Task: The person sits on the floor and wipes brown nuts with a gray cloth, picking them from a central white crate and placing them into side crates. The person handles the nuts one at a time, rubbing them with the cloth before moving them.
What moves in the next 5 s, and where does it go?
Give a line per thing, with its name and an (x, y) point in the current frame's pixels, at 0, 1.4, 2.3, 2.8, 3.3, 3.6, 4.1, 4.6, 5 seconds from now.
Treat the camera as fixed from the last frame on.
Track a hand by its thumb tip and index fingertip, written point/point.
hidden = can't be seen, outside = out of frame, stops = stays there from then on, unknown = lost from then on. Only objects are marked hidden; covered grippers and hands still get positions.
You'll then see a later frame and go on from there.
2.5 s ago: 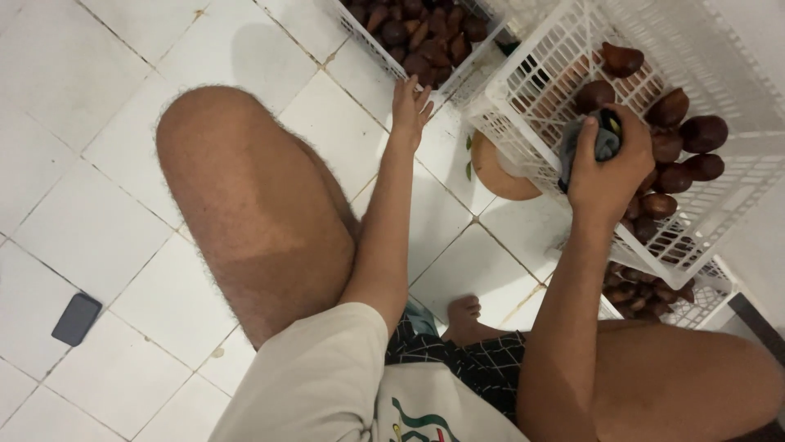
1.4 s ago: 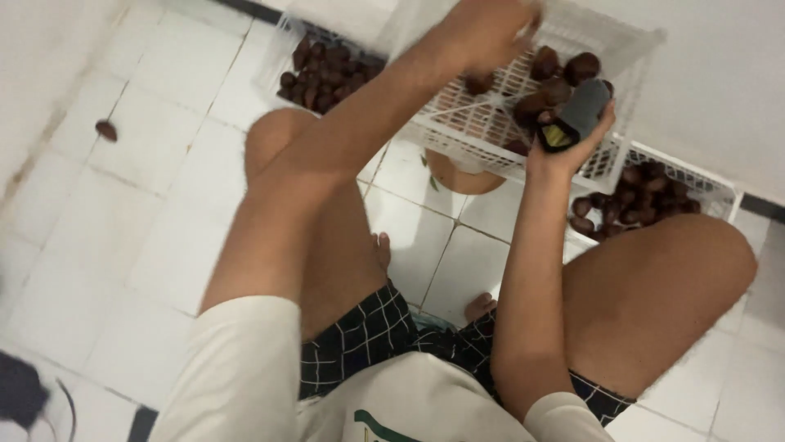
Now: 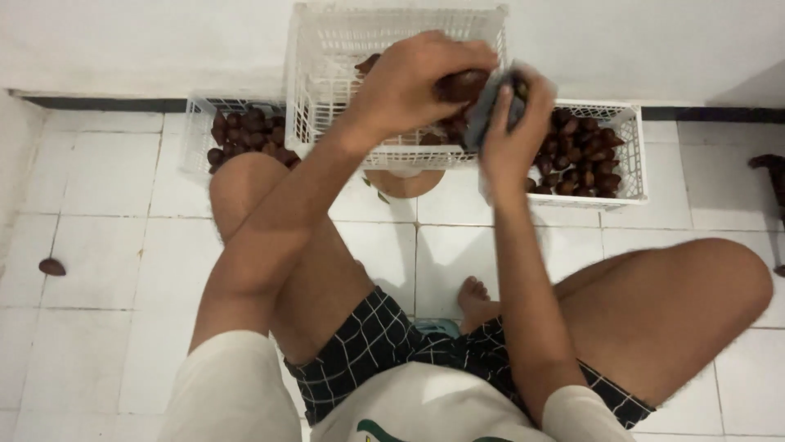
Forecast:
gray cloth with black and yellow trim: (493, 108) (373, 110) (461, 84) (477, 95) (473, 89) (487, 69) (506, 57) stops
large brown nut-like fruit: (461, 86) (354, 99) (375, 91) (407, 75) (423, 62) (446, 50) (461, 39) (457, 38) (465, 33)
left hand: (459, 106)/(498, 71) (332, 67)/(356, 88) (363, 57)/(382, 88) (430, 82)/(414, 54) (417, 54)/(431, 35) (444, 51)/(459, 26) (462, 44)/(470, 15) (471, 59)/(461, 18) (477, 58)/(455, 21)
right hand: (501, 111)/(515, 90) (381, 101)/(396, 109) (477, 57)/(474, 32) (499, 80)/(493, 39) (490, 63)/(492, 37) (510, 42)/(513, 14) (525, 33)/(534, 9) (495, 33)/(518, 1) (509, 31)/(521, 9)

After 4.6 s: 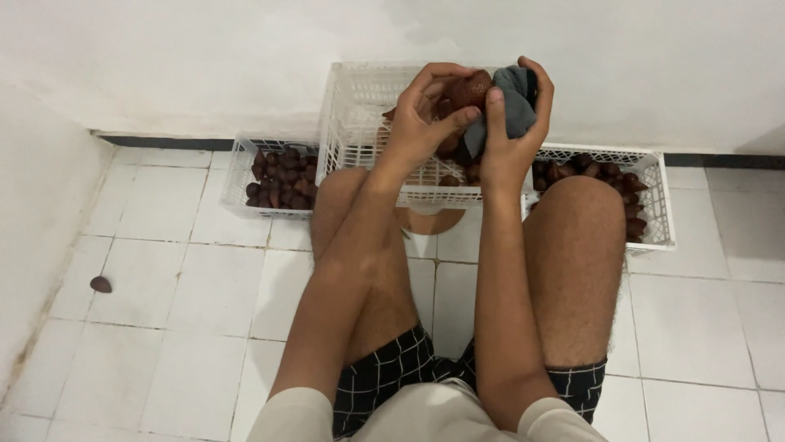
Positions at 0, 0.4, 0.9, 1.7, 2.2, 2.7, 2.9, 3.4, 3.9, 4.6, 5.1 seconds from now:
gray cloth with black and yellow trim: (510, 108) (510, 108) (518, 106) (473, 118) (483, 124) (503, 125) (486, 129) (469, 138) (505, 138) (483, 137) (479, 129)
large brown nut-like fruit: (467, 92) (475, 88) (480, 89) (445, 88) (449, 96) (450, 108) (447, 116) (436, 102) (442, 94) (456, 108) (450, 102)
left hand: (478, 110)/(470, 76) (485, 108)/(465, 78) (492, 108)/(479, 74) (433, 76)/(450, 65) (446, 89)/(460, 79) (451, 111)/(461, 87) (442, 116)/(460, 101) (420, 97)/(445, 88) (425, 90)/(449, 75) (446, 105)/(457, 86) (450, 121)/(439, 98)
right hand: (499, 90)/(520, 63) (513, 87)/(524, 69) (518, 87)/(545, 70) (466, 101)/(485, 76) (486, 109)/(495, 78) (514, 104)/(522, 83) (488, 118)/(496, 89) (479, 123)/(474, 94) (516, 123)/(516, 90) (490, 115)/(488, 93) (487, 116)/(488, 91)

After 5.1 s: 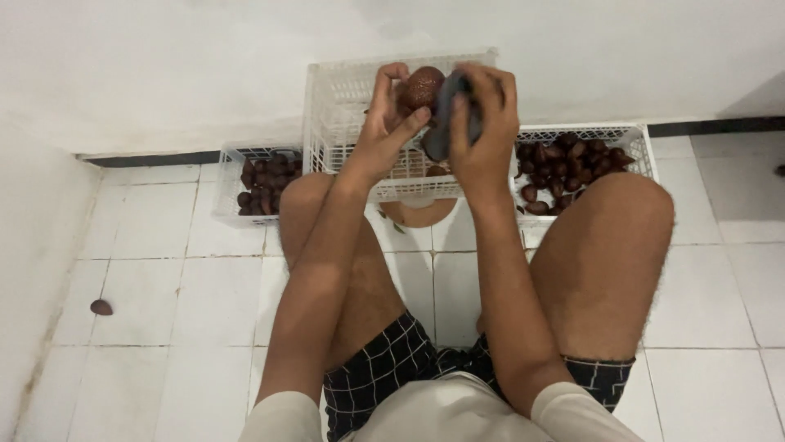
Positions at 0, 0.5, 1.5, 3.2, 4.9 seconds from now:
gray cloth with black and yellow trim: (453, 113) (447, 120) (347, 152) (378, 150) (452, 83)
large brown nut-like fruit: (422, 90) (414, 124) (329, 155) (165, 191) hidden
left hand: (423, 108)/(411, 86) (411, 113)/(424, 97) (340, 167)/(328, 135) (153, 190)/(145, 185) (330, 82)/(346, 78)
right hand: (459, 100)/(458, 75) (452, 104)/(447, 75) (343, 132)/(339, 112) (369, 139)/(373, 128) (447, 48)/(443, 57)

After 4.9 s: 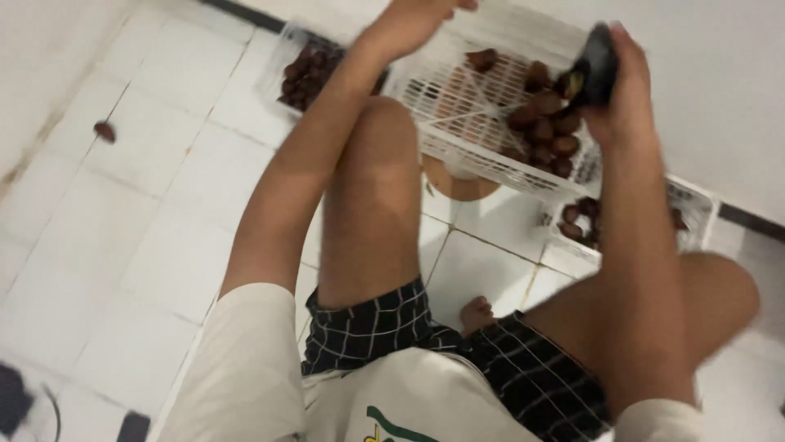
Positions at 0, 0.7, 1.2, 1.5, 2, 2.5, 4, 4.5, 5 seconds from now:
gray cloth with black and yellow trim: (592, 69) (631, 71) (626, 23) (628, 35) (617, 50) (571, 24) (591, 28) (554, 81) (569, 62)
brown nut-like fruit: hidden hidden hidden hidden (530, 7) (524, 0) (531, 23) (521, 56) (528, 58)
left hand: (458, 2)/(475, 6) (537, 156)/(544, 150) (518, 107)/(531, 101) (506, 157)/(510, 143) (538, 7)/outside (567, 5)/outside (574, 31)/(566, 27) (537, 74)/(520, 76) (543, 31)/(548, 43)
right hand: (614, 25)/(600, 33) (626, 57)/(674, 35) (601, 40)/(681, 3) (633, 34)/(649, 10) (600, 63)/(653, 14) (627, 49)/(631, 32) (608, 57)/outside (527, 103)/(568, 44) (568, 62)/(552, 34)

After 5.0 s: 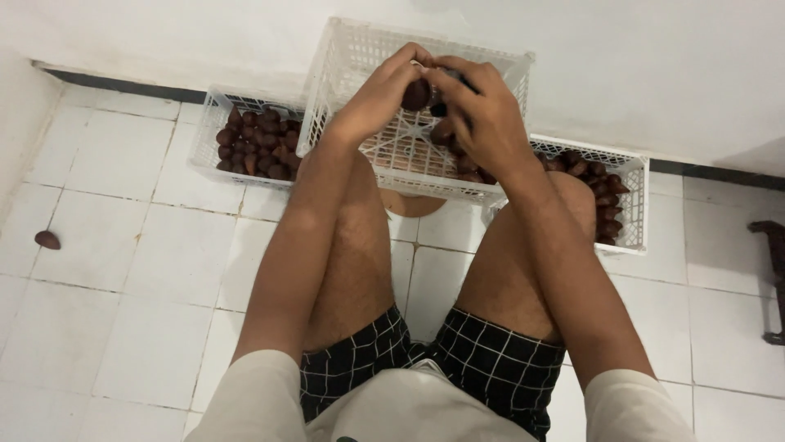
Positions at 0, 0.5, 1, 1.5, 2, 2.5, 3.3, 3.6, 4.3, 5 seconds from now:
gray cloth with black and yellow trim: (451, 90) (471, 102) (513, 78) (500, 77) (477, 82) (470, 79) (485, 75) (474, 79) (480, 84) (475, 73)
brown nut-like fruit: (416, 93) (444, 106) (467, 68) (453, 72) (433, 71) (427, 73) (432, 84) (407, 74) (431, 86) (429, 81)
left hand: (420, 68)/(429, 77) (448, 85)/(456, 94) (479, 77)/(482, 55) (480, 87)/(471, 59) (467, 88)/(468, 40) (464, 74)/(470, 52) (474, 93)/(463, 94) (442, 81)/(439, 64) (474, 97)/(484, 63) (475, 90)/(453, 55)
right hand: (451, 90)/(427, 71) (493, 66)/(475, 89) (483, 80)/(532, 47) (477, 86)/(506, 27) (459, 107)/(492, 53) (501, 51)/(476, 49) (494, 56)/(502, 38) (502, 53)/(506, 55) (521, 43)/(509, 54) (460, 99)/(470, 55)

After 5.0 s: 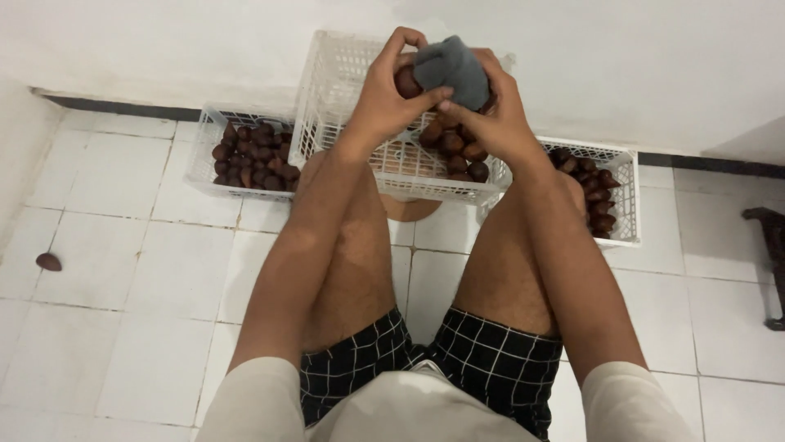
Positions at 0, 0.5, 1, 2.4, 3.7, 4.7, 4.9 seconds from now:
gray cloth with black and yellow trim: (451, 72) (449, 65) (487, 62) (456, 143) (465, 151) (469, 184) (475, 156)
brown nut-like fruit: (408, 82) (388, 72) (452, 94) (409, 139) (401, 150) (438, 163) (433, 151)
left hand: (453, 88)/(429, 56) (435, 70)/(429, 45) (450, 104)/(462, 55) (398, 136)/(411, 113) (414, 155)/(408, 114) (446, 185)/(446, 132) (439, 172)/(434, 120)
right hand: (440, 98)/(447, 55) (452, 91)/(456, 35) (496, 44)/(492, 20) (478, 111)/(461, 112) (465, 122)/(464, 107) (444, 169)/(458, 145) (460, 133)/(470, 121)

